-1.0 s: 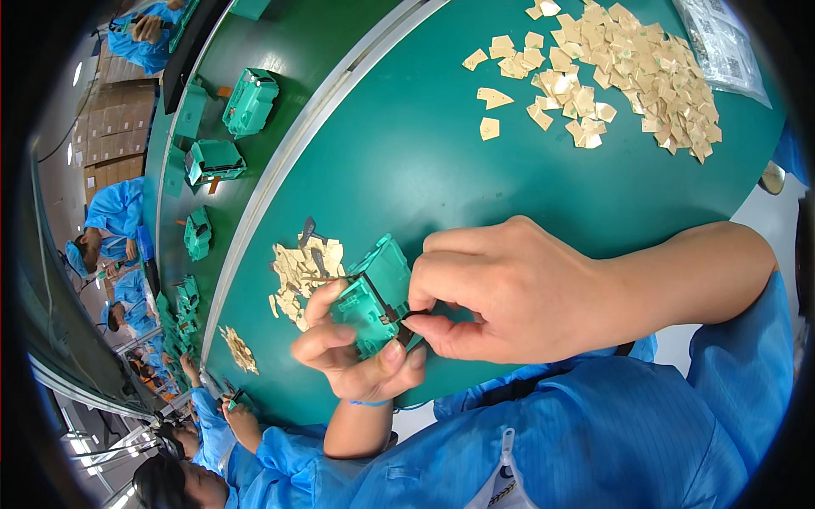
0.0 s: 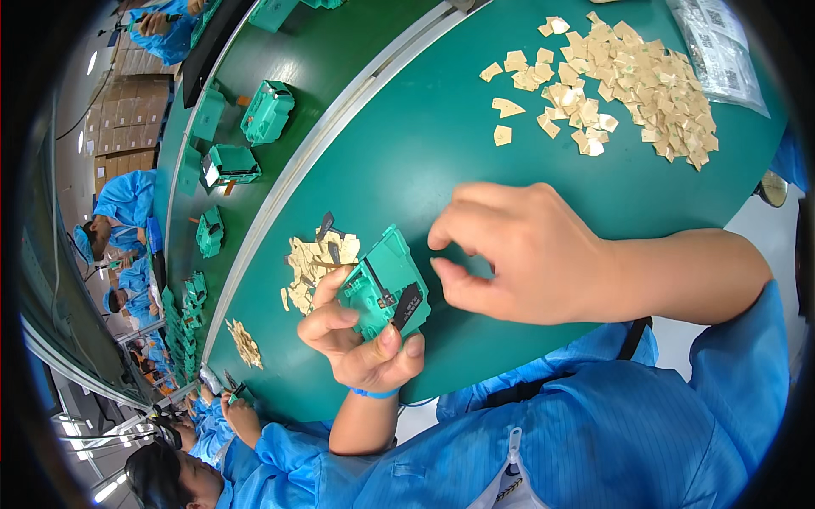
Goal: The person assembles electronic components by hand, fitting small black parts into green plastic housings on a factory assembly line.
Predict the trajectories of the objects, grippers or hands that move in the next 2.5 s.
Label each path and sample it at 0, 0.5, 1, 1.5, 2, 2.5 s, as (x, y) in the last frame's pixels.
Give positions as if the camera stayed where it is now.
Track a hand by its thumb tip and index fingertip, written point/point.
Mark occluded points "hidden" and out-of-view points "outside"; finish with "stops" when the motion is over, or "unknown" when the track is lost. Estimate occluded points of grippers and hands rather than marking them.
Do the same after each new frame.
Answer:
green plastic housing: (385, 286) (390, 288) (341, 207) (249, 119) stops
small beige adhesive-backed piece: hidden hidden hidden hidden (402, 213) (408, 233)
left hand: (426, 330)/(407, 338) (432, 331)/(415, 344) (393, 268)/(348, 256) (349, 220)/(346, 219) (400, 230)/(405, 220) (405, 250)/(409, 242)
right hand: (448, 274)/(467, 251) (410, 290)/(438, 290) (399, 180)/(403, 103) (347, 59)/(366, 23) (409, 213)/(402, 201) (432, 239)/(409, 233)

